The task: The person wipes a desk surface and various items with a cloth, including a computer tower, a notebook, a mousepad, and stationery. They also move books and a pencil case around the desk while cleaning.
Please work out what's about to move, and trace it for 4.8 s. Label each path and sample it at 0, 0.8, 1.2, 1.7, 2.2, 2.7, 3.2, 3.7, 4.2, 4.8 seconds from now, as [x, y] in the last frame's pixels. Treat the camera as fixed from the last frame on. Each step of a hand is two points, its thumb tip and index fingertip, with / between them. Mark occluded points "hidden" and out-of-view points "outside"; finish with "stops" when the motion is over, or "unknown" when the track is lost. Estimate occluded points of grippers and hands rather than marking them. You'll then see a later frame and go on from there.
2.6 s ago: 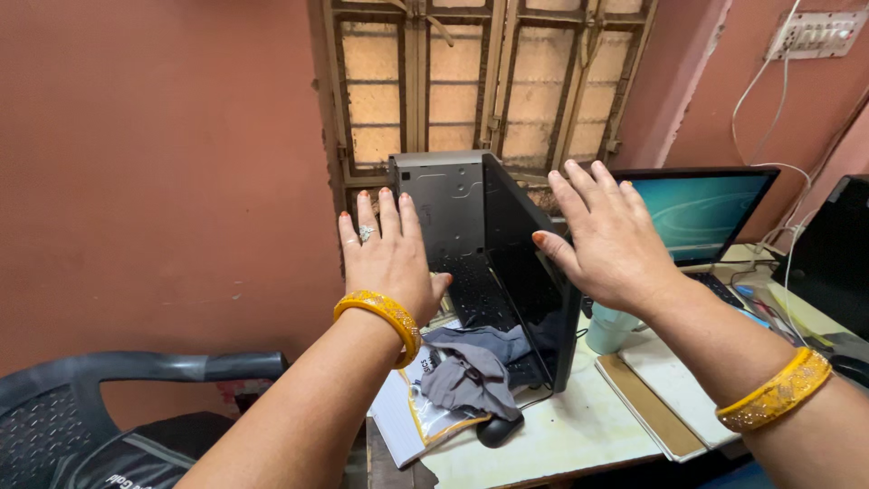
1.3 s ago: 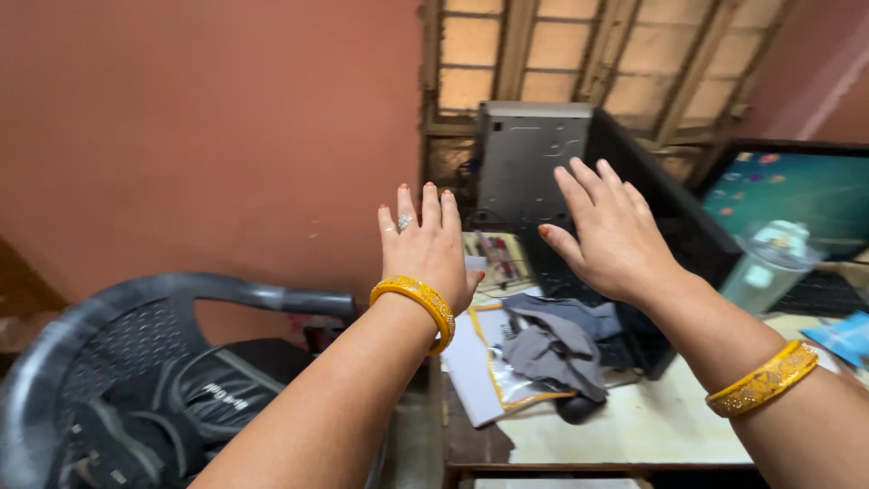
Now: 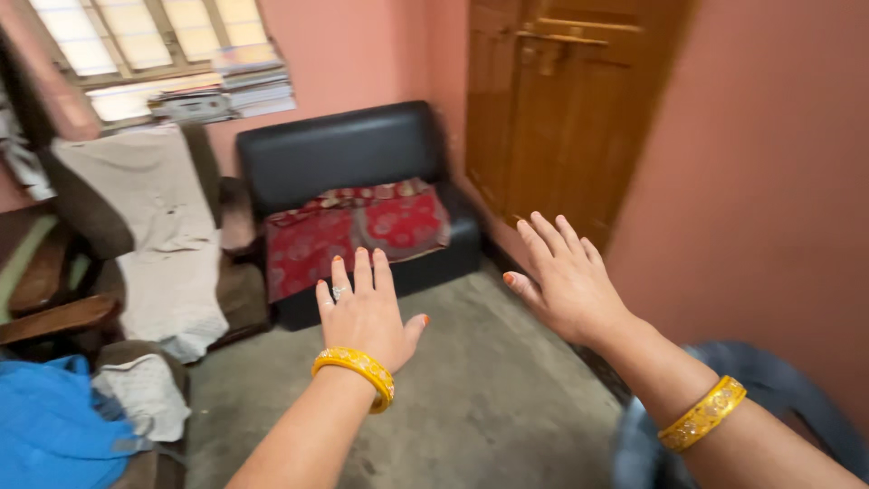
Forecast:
stack of books with Biology textbook on top: [244, 58] [244, 58] [244, 58] [244, 58] [244, 58] [321, 46] [310, 71] [303, 82] [233, 150] [223, 291]
stack of notebooks with tan paper cover: [251, 77] [251, 77] [251, 77] [251, 77] [251, 77] [251, 77] [251, 77] [251, 77] [251, 77] [276, 96]
left hand: [423, 321]/[374, 249] [262, 237]/[215, 182] [306, 183]/[263, 139] [308, 156]/[263, 131] [315, 118]/[282, 124] [326, 109]/[314, 132] [265, 129]/[303, 143] [303, 138]/[308, 140] [196, 206]/[190, 207] [198, 321]/[152, 357]
right hand: [509, 278]/[525, 222] [359, 157]/[364, 114] [365, 132]/[365, 93] [336, 124]/[329, 90] [360, 113]/[352, 83] [367, 121]/[347, 93] [358, 128]/[336, 118] [363, 119]/[378, 105] [266, 171]/[258, 168] [230, 247]/[230, 230]

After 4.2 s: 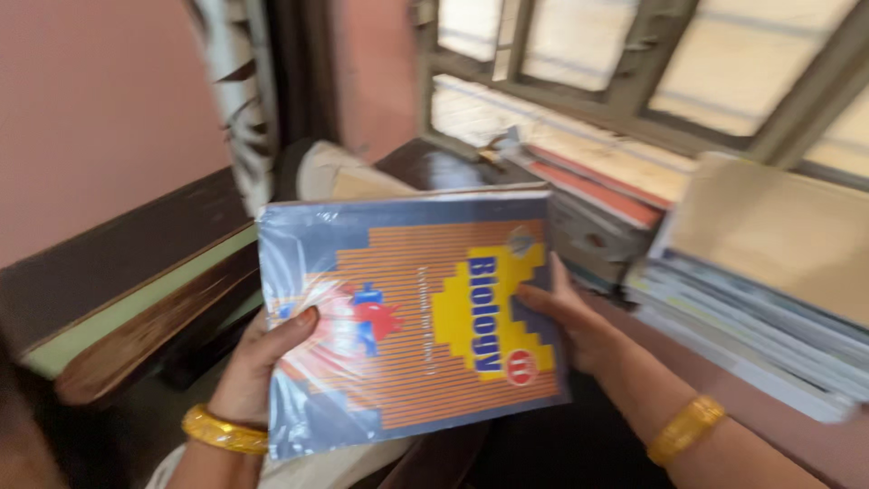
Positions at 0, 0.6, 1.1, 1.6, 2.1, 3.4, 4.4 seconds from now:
stack of books with Biology textbook on top: [414, 319] [321, 392] [256, 452] stops
stack of notebooks with tan paper cover: [781, 234] [768, 241] [758, 247] [758, 258] [723, 307] [369, 387] [434, 446]
left hand: [312, 313]/[334, 281] [290, 379]/[223, 377] [609, 246]/[601, 282] [600, 223]/[616, 259] [592, 260]/[553, 286] [269, 423]/[300, 388] [528, 317]/[502, 310]
right hand: [522, 291]/[527, 249] [404, 312]/[435, 274] [702, 333]/[692, 226] [696, 300]/[702, 229] [706, 390]/[676, 311] [494, 341]/[459, 347] [624, 342]/[653, 274]

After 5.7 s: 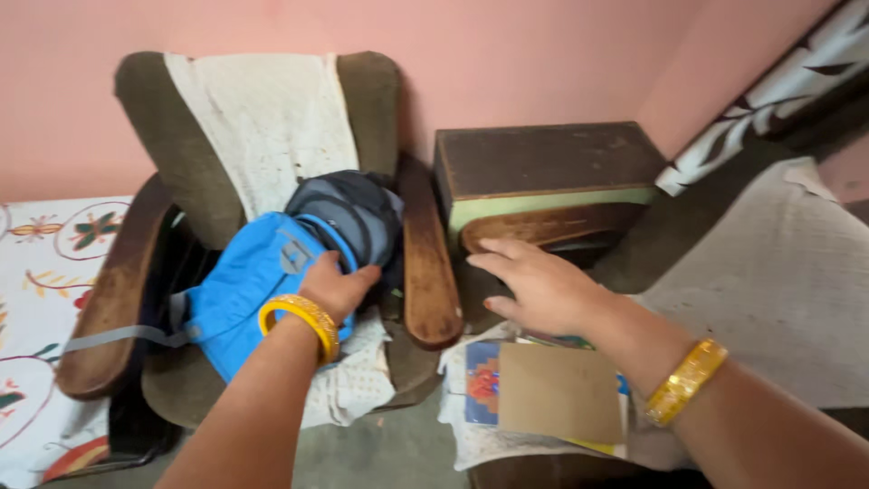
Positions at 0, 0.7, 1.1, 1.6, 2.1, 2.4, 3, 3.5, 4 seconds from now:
left hand: [377, 269]/[335, 253] [396, 264]/[359, 253] [419, 281]/[385, 269] [167, 349]/[93, 324] outside unknown
right hand: [497, 303]/[479, 255] [458, 261]/[460, 236] [467, 272]/[480, 242] [187, 249]/[162, 186] outside unknown

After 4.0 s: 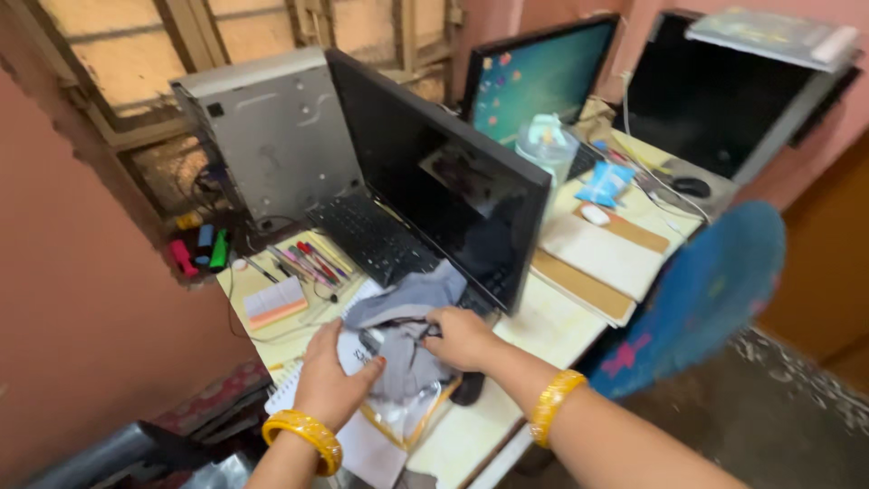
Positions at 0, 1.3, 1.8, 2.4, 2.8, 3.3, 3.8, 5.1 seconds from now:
grey cleaning cloth: [407, 322] [595, 183] [794, 55] [793, 39] [766, 104] [667, 185] [628, 192] [433, 347]
green spiral notebook: [774, 37] [774, 37] [774, 37] [781, 13] [679, 119] [603, 217] [600, 224] [600, 224]
clear yellow-trimmed pouch of markers: [401, 401] [401, 401] [401, 401] [401, 401] [401, 401] [401, 401] [401, 401] [396, 362]
left hand: [378, 361]/[334, 316] [584, 138]/[581, 149] [733, 74]/[695, 92] [678, 64]/[693, 84] [632, 114]/[622, 102] [585, 221]/[550, 224] [564, 265]/[514, 279] [301, 395]/[312, 414]
right hand: [423, 344]/[427, 325] [595, 212]/[593, 151] [814, 53]/[808, 21] [820, 42]/[794, 21] [770, 111]/[753, 105] [668, 184]/[660, 180] [624, 191]/[610, 194] [462, 335]/[410, 339]

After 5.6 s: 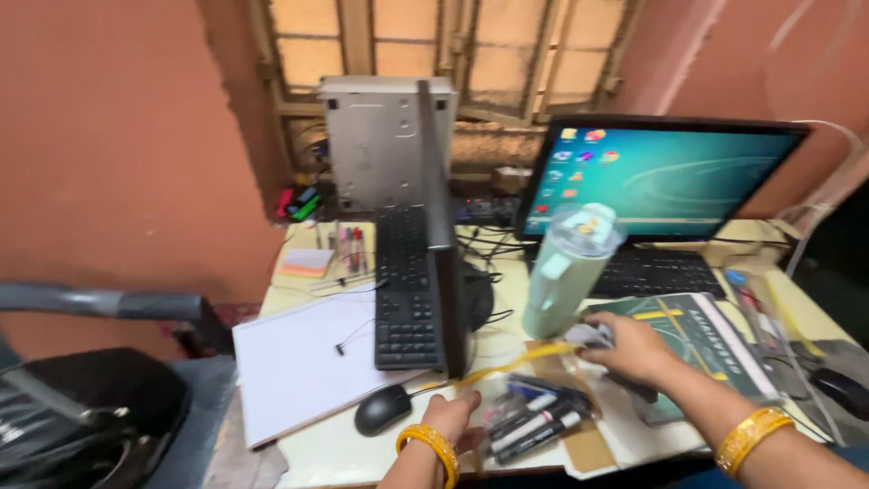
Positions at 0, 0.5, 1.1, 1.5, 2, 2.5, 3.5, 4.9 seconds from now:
grey cleaning cloth: [597, 342] [683, 311] outside outside outside outside outside outside
clear yellow-trimmed pouch of markers: [530, 407] [613, 391] hidden hidden hidden hidden hidden hidden
left hand: [479, 391]/[464, 404] [661, 329]/[634, 313] outside/[841, 298] outside/[867, 300] outside outside outside outside
right hand: [582, 356]/[588, 320] [691, 304]/[664, 269] outside outside outside outside outside outside

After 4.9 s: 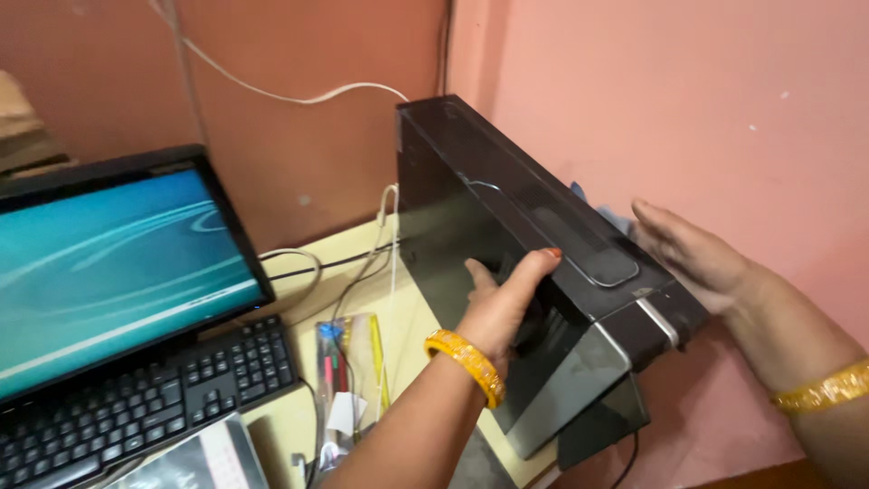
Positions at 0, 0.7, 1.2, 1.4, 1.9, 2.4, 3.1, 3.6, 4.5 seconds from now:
grey cleaning cloth: [611, 220] [648, 165] outside outside [286, 464] [238, 488] [359, 371] [362, 380] [392, 436]
black wired mouse: outside outside outside [364, 481] outside outside outside outside outside
clear pen pouch with yellow zip strip: [350, 374] [350, 374] [350, 374] [350, 374] [350, 374] [350, 374] [336, 356] [339, 346] [303, 446]
left hand: [552, 256]/[464, 268] [451, 304]/[426, 305] [307, 472]/[302, 464] [310, 475]/[324, 469] [242, 467]/[286, 457] [212, 434]/[255, 434] [138, 473]/[114, 463] [362, 392]/[302, 333] [322, 451]/[273, 430]
right hand: [647, 214]/[610, 247] [604, 170]/[589, 159] outside outside/[373, 444] [266, 485]/[282, 451] outside/[249, 474] [365, 385]/[352, 381] [313, 341]/[321, 324] [408, 488]/[408, 435]

